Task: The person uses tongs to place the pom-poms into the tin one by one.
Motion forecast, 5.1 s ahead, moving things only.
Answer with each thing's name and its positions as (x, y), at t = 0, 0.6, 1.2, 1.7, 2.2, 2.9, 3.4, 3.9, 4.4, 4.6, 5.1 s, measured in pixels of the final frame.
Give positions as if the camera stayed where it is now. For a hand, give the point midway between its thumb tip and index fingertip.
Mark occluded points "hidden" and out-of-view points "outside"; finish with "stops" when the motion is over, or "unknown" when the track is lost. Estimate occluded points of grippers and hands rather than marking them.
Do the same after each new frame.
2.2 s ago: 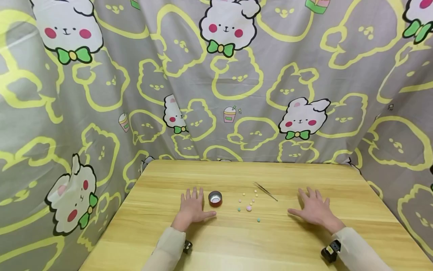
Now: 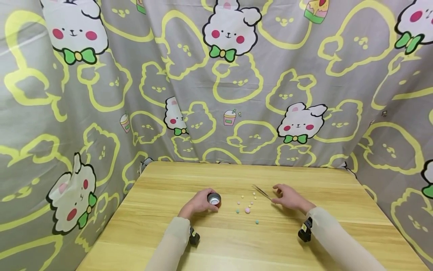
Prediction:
metal tweezers: (264, 193) (262, 191) (262, 190) (264, 190) (270, 191) (275, 198) (273, 208) (270, 215) (268, 218) stops
right hand: (273, 195) (264, 193) (261, 193) (264, 194) (270, 195) (276, 202) (274, 211) (270, 219) (268, 222) stops

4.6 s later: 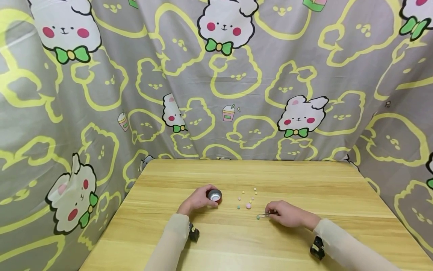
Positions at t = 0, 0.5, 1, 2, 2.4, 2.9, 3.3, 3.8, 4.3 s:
metal tweezers: (268, 215) (268, 215) (269, 215) (268, 206) (265, 200) (261, 194) (255, 191) (244, 188) (235, 189)
small teal pom-pom: (258, 218) (258, 218) (260, 218) (259, 208) (256, 203) (252, 196) (246, 193) (235, 190) (227, 190)
right hand: (268, 218) (268, 219) (269, 219) (268, 209) (266, 203) (260, 197) (255, 193) (243, 190) (235, 191)

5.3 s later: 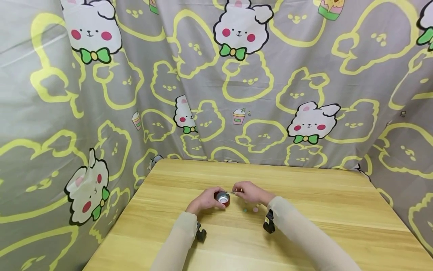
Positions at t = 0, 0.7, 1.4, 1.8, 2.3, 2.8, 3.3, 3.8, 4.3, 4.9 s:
metal tweezers: (233, 193) (239, 190) (258, 186) (270, 186) (273, 190) stops
right hand: (234, 195) (237, 193) (258, 189) (270, 188) (274, 192) stops

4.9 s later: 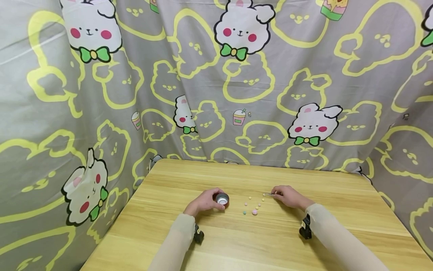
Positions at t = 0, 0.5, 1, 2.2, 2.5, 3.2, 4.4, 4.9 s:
metal tweezers: (272, 194) (273, 193) (270, 191) (249, 189) (243, 190) (235, 194) (235, 194) (239, 192)
small whitish pom-pom: (263, 195) (264, 195) (261, 192) (240, 191) (234, 192) (227, 195) hidden hidden
right hand: (273, 197) (274, 196) (270, 194) (247, 192) (243, 193) (236, 196) (234, 196) (239, 195)

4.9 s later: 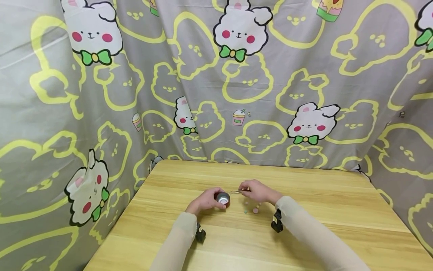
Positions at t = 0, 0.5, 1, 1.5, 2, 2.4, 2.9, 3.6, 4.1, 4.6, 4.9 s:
metal tweezers: (239, 191) (246, 189) (256, 187) (264, 188) (270, 190) (272, 194) (272, 196) (273, 196) (274, 197) (272, 194) (269, 192)
right hand: (240, 194) (246, 192) (256, 190) (264, 191) (270, 193) (273, 197) (273, 199) (273, 200) (274, 201) (272, 197) (270, 196)

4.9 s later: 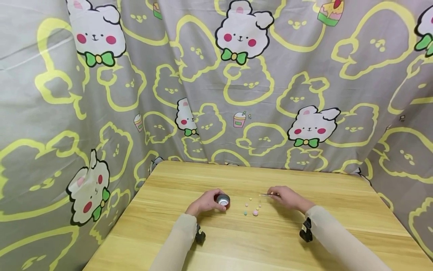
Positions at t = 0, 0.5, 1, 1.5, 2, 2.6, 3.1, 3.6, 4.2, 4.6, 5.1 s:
metal tweezers: (269, 194) (260, 193) (248, 193) (238, 194) (233, 195) (232, 195) (238, 192) (252, 193) (265, 194) (268, 198) (268, 203)
small yellow pom-pom: (260, 195) (251, 194) (239, 194) (229, 196) (225, 198) hidden hidden hidden hidden hidden hidden
right hand: (270, 198) (260, 196) (248, 194) (239, 197) (234, 198) (233, 198) (239, 195) (252, 195) (265, 197) (268, 201) (269, 206)

